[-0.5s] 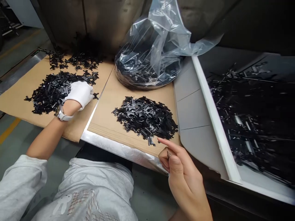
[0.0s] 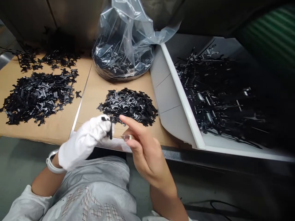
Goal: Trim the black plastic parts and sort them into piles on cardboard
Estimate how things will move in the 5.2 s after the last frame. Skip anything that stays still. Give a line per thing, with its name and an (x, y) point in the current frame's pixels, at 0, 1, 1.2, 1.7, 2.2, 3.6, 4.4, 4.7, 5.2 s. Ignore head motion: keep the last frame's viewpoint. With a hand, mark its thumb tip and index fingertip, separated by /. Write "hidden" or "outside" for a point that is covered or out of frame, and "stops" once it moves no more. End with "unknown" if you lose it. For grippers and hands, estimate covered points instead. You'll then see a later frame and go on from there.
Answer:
small metal trimming blade: (128, 138) (132, 151) (132, 151) (134, 152) (165, 152) (148, 123) (148, 125) (157, 134) (163, 132)
black plastic part: (109, 126) (121, 147) (121, 147) (123, 148) (126, 149) (120, 150) hidden hidden hidden
black plastic part: (78, 95) (78, 95) (78, 95) (78, 95) (78, 95) (78, 95) (77, 95) (89, 104) (135, 139)
left hand: (114, 122)/(110, 132) (122, 142)/(131, 149) (122, 140)/(132, 150) (129, 141)/(130, 151) (134, 141)/(127, 161) (122, 142)/(112, 151) (83, 93)/(74, 97) (97, 101)/(93, 105) (137, 132)/(127, 146)
right hand: (125, 140)/(115, 118) (124, 157)/(113, 137) (125, 156)/(113, 135) (127, 159)/(113, 137) (150, 159)/(126, 131) (146, 129)/(134, 116) (153, 125)/(140, 118) (139, 128)/(132, 117) (142, 133)/(138, 134)

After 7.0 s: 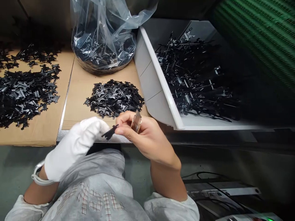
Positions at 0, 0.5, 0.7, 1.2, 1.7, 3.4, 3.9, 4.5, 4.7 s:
small metal trimming blade: (136, 122) (119, 130) (125, 123) (141, 111) (133, 113) (109, 136) (128, 124) (130, 119) (131, 118)
black plastic part: (110, 133) (110, 131) (112, 139) hidden hidden hidden hidden hidden hidden
black plastic part: hidden hidden hidden hidden hidden (106, 132) (107, 135) (112, 135) (115, 136)
left hand: (109, 126)/(108, 139) (112, 128)/(106, 137) (111, 131)/(102, 143) (87, 97)/(82, 101) (57, 101)/(54, 106) (106, 127)/(114, 135) unknown
right hand: (109, 128)/(120, 134) (120, 137)/(107, 123) (126, 122)/(112, 114) (140, 108)/(134, 99) (132, 111)/(125, 106) (104, 140)/(92, 119) (110, 128)/(103, 128) (112, 126)/(116, 134) (115, 126)/(117, 133)

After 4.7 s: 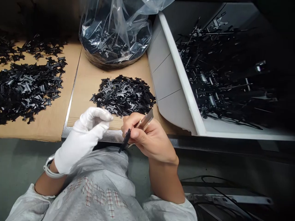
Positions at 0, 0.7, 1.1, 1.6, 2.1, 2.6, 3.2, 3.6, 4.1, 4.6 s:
small metal trimming blade: (145, 122) (140, 121) (136, 128) (121, 136) (123, 137) (159, 115) (143, 119) (137, 126) (125, 118) (116, 140)
black plastic part: (125, 141) (123, 139) (113, 127) (112, 136) (112, 138) (105, 100) hidden hidden hidden hidden
black plastic part: hidden hidden hidden hidden hidden hidden hidden (54, 92) (101, 121) (106, 128)
left hand: (110, 120)/(108, 120) (115, 125)/(112, 123) (117, 129)/(106, 138) (114, 132)/(109, 139) (115, 132)/(106, 144) (115, 99)/(108, 107) (57, 101)/(53, 99) (55, 94)/(54, 98) (106, 122)/(99, 116) (104, 121)/(106, 136)
right hand: (127, 130)/(126, 136) (124, 130)/(124, 136) (149, 126)/(112, 115) (118, 140)/(104, 123) (119, 142)/(106, 123) (156, 115)/(144, 100) (143, 115)/(134, 101) (140, 116)/(124, 110) (105, 112)/(101, 115) (113, 148)/(100, 111)

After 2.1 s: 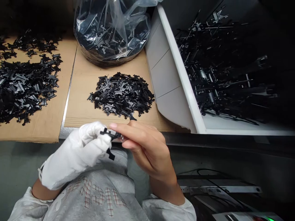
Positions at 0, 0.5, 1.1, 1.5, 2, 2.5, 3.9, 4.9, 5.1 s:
small metal trimming blade: (122, 139) (158, 113) (142, 118) (136, 125) (124, 118) (114, 142) (111, 153) (127, 149) (128, 133)
black plastic part: (111, 139) (103, 99) hidden hidden hidden hidden hidden hidden hidden
black plastic part: hidden hidden hidden (49, 92) (98, 121) (104, 129) (106, 144) (105, 146) (105, 146)
left hand: (113, 133)/(105, 145) (113, 97)/(106, 107) (52, 101)/(49, 99) (50, 94)/(50, 98) (103, 122)/(97, 116) (102, 121)/(104, 137) (104, 134)/(111, 151) unknown
right hand: (118, 143)/(103, 125) (156, 114)/(143, 98) (142, 114)/(132, 100) (139, 115)/(122, 109) (102, 113)/(99, 115) (111, 151)/(98, 112) (105, 158)/(88, 133) (112, 159)/(92, 125) (107, 140)/(97, 135)

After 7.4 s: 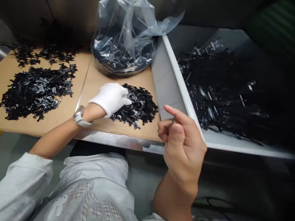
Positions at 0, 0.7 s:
small metal trimming blade: (173, 122) (154, 125)
left hand: (130, 102)/(121, 103) (71, 97)/(69, 95)
right hand: (174, 123)/(163, 108) (151, 124)/(145, 110)

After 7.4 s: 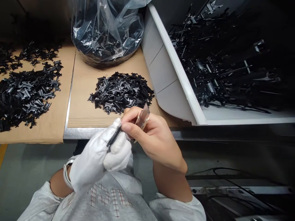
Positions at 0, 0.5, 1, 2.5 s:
small metal trimming blade: (142, 119) (139, 115) (120, 132) (145, 123)
black plastic part: (114, 136) (115, 127) (109, 133) hidden
left hand: (122, 120)/(112, 150) (123, 123)/(109, 138) (112, 123)/(105, 139) (36, 93)/(43, 96)
right hand: (115, 125)/(122, 132) (124, 119)/(121, 126) (118, 136)/(104, 120) (142, 113)/(131, 109)

